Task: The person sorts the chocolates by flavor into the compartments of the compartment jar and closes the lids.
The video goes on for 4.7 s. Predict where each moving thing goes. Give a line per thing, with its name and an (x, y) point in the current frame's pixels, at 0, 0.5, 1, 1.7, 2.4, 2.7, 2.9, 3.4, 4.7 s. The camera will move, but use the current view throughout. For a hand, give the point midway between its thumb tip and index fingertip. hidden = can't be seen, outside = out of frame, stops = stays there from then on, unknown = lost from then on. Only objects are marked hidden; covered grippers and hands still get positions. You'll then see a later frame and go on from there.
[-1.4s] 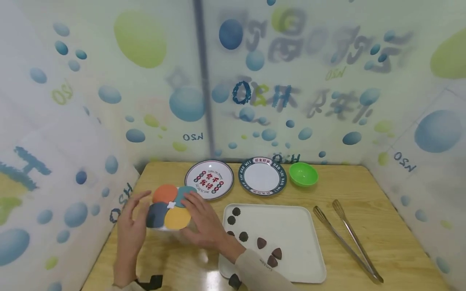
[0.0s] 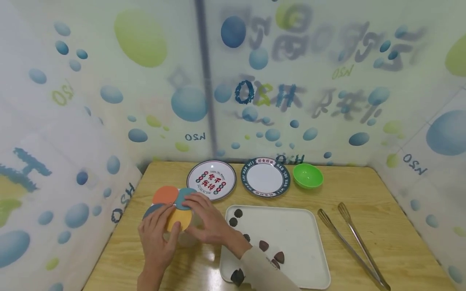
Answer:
left hand: (172, 215) (169, 214) (168, 220) (166, 212) (157, 208) stops
right hand: (179, 216) (178, 215) (181, 216) (183, 215) (181, 216) (181, 216) (181, 215) (193, 217) (334, 225)

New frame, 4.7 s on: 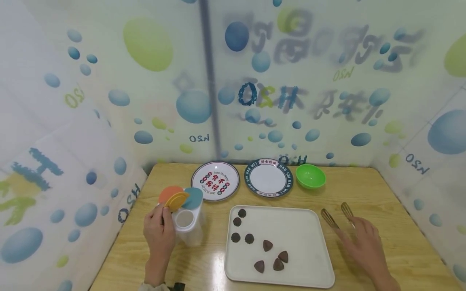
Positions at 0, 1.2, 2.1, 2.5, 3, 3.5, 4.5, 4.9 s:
metal tongs: (355, 242) (361, 238) (333, 249) (323, 261) (317, 269) (317, 263) (306, 237) (293, 227)
triangular brown chocolate: (283, 256) (283, 256) (283, 256) (283, 256) (283, 256) (287, 249) (277, 219) (272, 209)
right hand: (337, 224) (355, 238) (328, 255) (319, 268) (316, 274) (318, 270) (303, 243) (290, 231)

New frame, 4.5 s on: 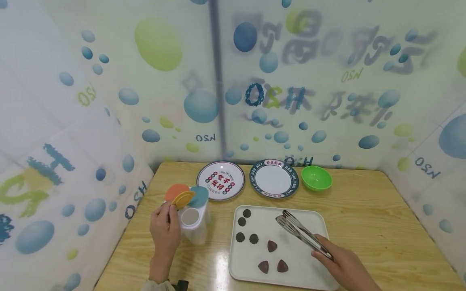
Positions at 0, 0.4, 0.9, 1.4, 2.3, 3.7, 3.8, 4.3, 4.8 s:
metal tongs: (311, 238) (299, 228) (275, 217) (253, 212) (220, 215) (254, 220) (262, 222) (290, 231) (300, 246)
triangular brown chocolate: (282, 220) (277, 210) (251, 199) (230, 197) (191, 206) hidden hidden hidden hidden
right hand: (308, 245) (295, 232) (273, 220) (252, 217) (221, 221) (252, 230) (258, 232) (285, 239) (296, 260)

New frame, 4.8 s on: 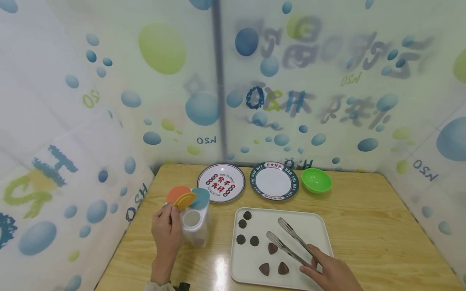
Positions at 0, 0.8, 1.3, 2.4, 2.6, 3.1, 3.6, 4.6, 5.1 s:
metal tongs: (301, 247) (300, 261) (303, 255) (281, 235) (275, 230) (256, 223) (229, 221) (228, 226) (231, 227)
triangular brown chocolate: (272, 248) (272, 246) (276, 240) (252, 219) (247, 214) (225, 208) (200, 209) hidden hidden
right hand: (296, 262) (297, 269) (300, 264) (277, 242) (272, 237) (253, 228) (230, 227) (225, 231) (230, 235)

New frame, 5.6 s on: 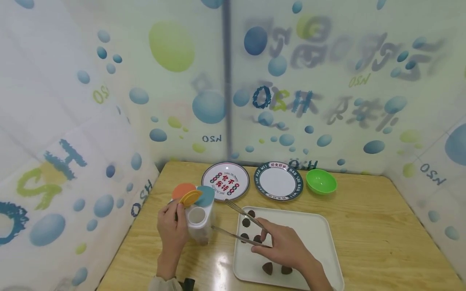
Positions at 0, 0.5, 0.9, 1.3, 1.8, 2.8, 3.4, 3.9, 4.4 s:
metal tongs: (251, 229) (273, 234) (290, 244) (302, 251) (312, 264) (314, 276) (313, 270) (313, 260) (308, 249)
triangular brown chocolate: (286, 270) (286, 270) (286, 270) (286, 270) (286, 270) (289, 266) (289, 257) (288, 245) (283, 232)
right hand: (248, 235) (270, 241) (289, 252) (300, 261) (313, 275) (318, 285) (315, 279) (312, 269) (305, 255)

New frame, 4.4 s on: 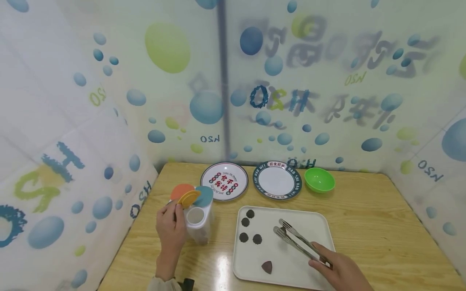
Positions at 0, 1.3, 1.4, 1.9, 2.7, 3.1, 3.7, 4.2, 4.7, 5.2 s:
metal tongs: (307, 247) (260, 218) (256, 218) (232, 214) (227, 218) (232, 222) (255, 228) (267, 234) (281, 246) (298, 264)
triangular brown chocolate: (282, 231) (231, 206) (227, 206) (202, 206) hidden hidden hidden hidden hidden hidden
right hand: (304, 253) (256, 221) (252, 220) (230, 216) (223, 222) (229, 223) (249, 229) (265, 239) (283, 256) (299, 273)

